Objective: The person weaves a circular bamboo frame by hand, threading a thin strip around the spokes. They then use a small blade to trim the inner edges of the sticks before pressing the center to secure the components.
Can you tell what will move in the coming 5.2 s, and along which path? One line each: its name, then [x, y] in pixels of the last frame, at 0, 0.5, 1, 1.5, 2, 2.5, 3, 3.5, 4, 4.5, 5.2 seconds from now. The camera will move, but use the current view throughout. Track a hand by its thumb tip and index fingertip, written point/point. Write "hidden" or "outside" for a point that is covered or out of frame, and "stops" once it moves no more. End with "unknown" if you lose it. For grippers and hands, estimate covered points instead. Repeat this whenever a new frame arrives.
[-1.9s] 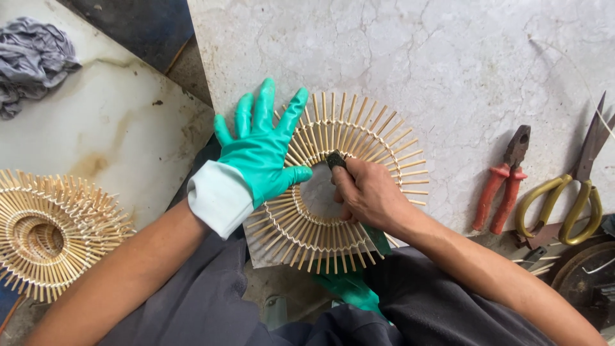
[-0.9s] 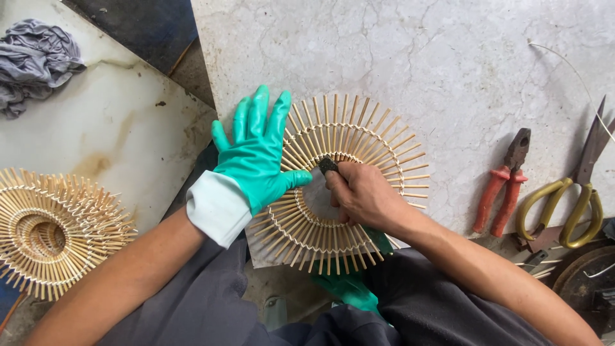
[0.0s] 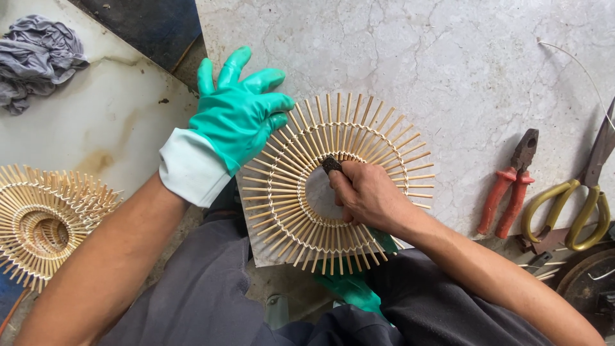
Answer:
left hand: [282, 123]/[287, 109] [280, 121]/[284, 108] [306, 163]/[283, 89] [308, 164]/[294, 89] [308, 164]/[299, 90] [308, 176]/[285, 97] [307, 177]/[289, 100] [305, 177]/[272, 96] [307, 177]/[279, 94] stops

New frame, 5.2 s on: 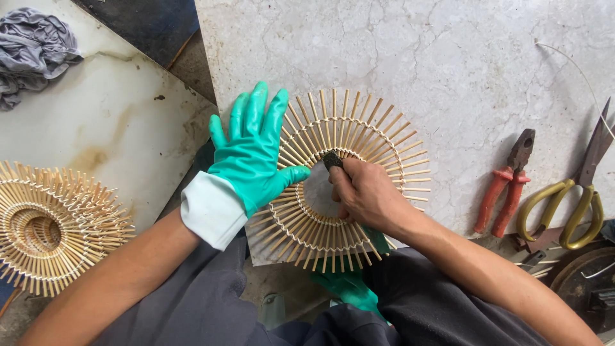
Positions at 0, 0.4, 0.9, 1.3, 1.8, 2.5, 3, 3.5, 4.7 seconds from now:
small blade with green handle: [357, 204] [357, 203] [360, 203] [359, 204] [362, 205] [364, 203] [367, 205] [365, 203] [372, 211]
left hand: [306, 176]/[279, 91] [304, 178]/[284, 93] [307, 179]/[285, 93] [307, 177]/[306, 94] [308, 178]/[307, 94] [319, 172]/[299, 85] [317, 174]/[298, 89] [314, 176]/[293, 88] [307, 173]/[273, 86]
right hand: [333, 169]/[336, 187] [331, 171]/[333, 188] [335, 170]/[334, 188] [334, 169]/[336, 186] [339, 168]/[341, 185] [342, 166]/[341, 185] [344, 168]/[345, 185] [342, 170]/[344, 186] [348, 201]/[354, 201]

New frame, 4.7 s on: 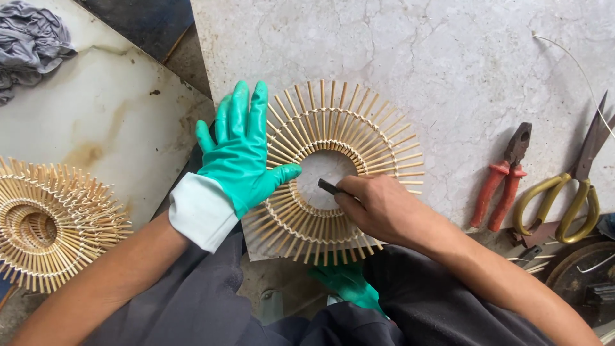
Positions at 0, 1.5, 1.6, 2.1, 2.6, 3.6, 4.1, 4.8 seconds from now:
circular woven bamboo frame: [326, 176] [319, 184] [320, 184] [320, 183] [322, 182] [320, 172] [321, 171] [322, 160]
small blade with green handle: [361, 209] [347, 200] [351, 200] [352, 199] [357, 196] [358, 204] [356, 206] [362, 206]
left hand: [296, 174]/[258, 87] [296, 177]/[270, 90] [296, 177]/[274, 90] [296, 179]/[285, 90] [298, 178]/[272, 87] [282, 178]/[237, 92] stops
right hand: [338, 200]/[344, 199] [327, 171]/[330, 180] [328, 171]/[331, 179] [331, 171]/[334, 180] [336, 168]/[340, 179] [331, 202]/[337, 195] stops

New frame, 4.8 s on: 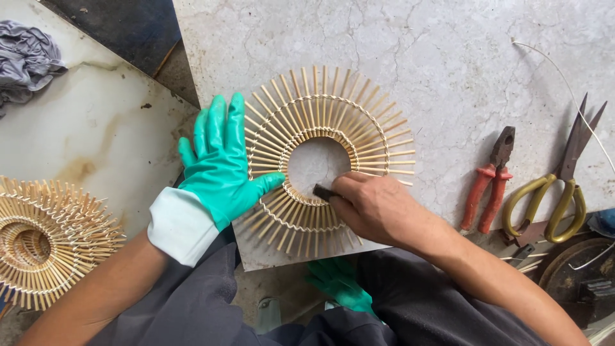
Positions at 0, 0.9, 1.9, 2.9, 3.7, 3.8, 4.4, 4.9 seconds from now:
circular woven bamboo frame: [320, 165] [320, 167] [319, 175] stops
small blade with green handle: [360, 210] [357, 216] [351, 223] [346, 235] [346, 196] [342, 201] [339, 194] [341, 196]
right hand: [334, 207]/[337, 201] [332, 212]/[333, 205] [323, 208]/[328, 202] [317, 211]/[329, 211] [326, 163]/[339, 172] [325, 167]/[339, 176] [323, 162]/[338, 172] [327, 160]/[340, 172]

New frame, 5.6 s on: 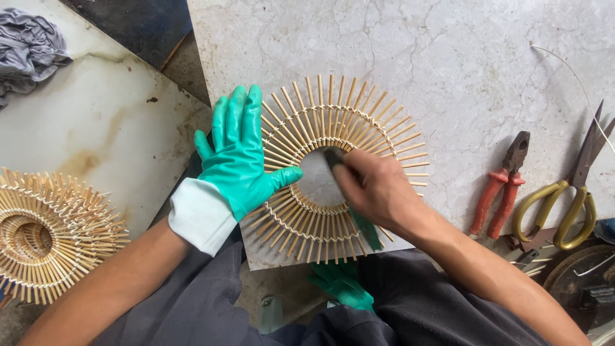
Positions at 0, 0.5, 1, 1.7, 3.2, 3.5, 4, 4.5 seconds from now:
small blade with green handle: [354, 200] [353, 214] [355, 211] [339, 201] [362, 229] [353, 208] [358, 210] [363, 227]
left hand: [299, 178]/[252, 90] [299, 172]/[254, 83] [300, 174]/[253, 85] [298, 174]/[251, 88] [301, 171]/[258, 81] [299, 177]/[256, 88] [306, 177]/[264, 85] [329, 155]/[329, 73]
right hand: [338, 170]/[346, 175] [327, 193]/[339, 192] [339, 176]/[350, 183] [323, 173]/[336, 177] [332, 204]/[343, 203] [329, 185]/[345, 187] [341, 177]/[352, 182] [333, 203]/[347, 202]

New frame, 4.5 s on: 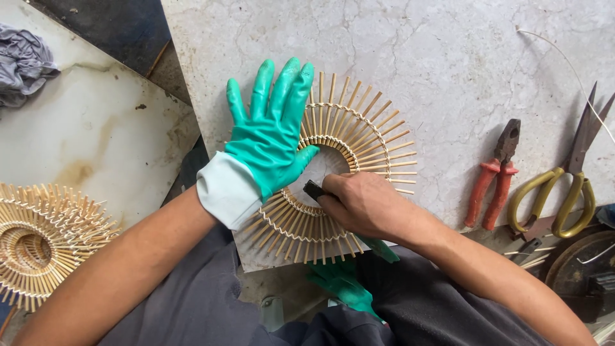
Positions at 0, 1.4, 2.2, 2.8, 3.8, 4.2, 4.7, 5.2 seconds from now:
small blade with green handle: [352, 223] [356, 223] [361, 210] [341, 198] [341, 197] [354, 221] [339, 201] [337, 198]
left hand: [315, 153]/[305, 72] [316, 155]/[297, 79] [301, 165]/[261, 84] [298, 165]/[266, 84] [299, 167]/[268, 87] [293, 171]/[243, 90] [288, 176]/[239, 97] [287, 173]/[244, 97]
right hand: [321, 201]/[336, 199] [327, 202]/[342, 200] [333, 189]/[348, 189] [323, 167]/[337, 173] [328, 163]/[339, 171] [327, 195]/[338, 197] [319, 175]/[330, 177] [316, 165]/[327, 172]

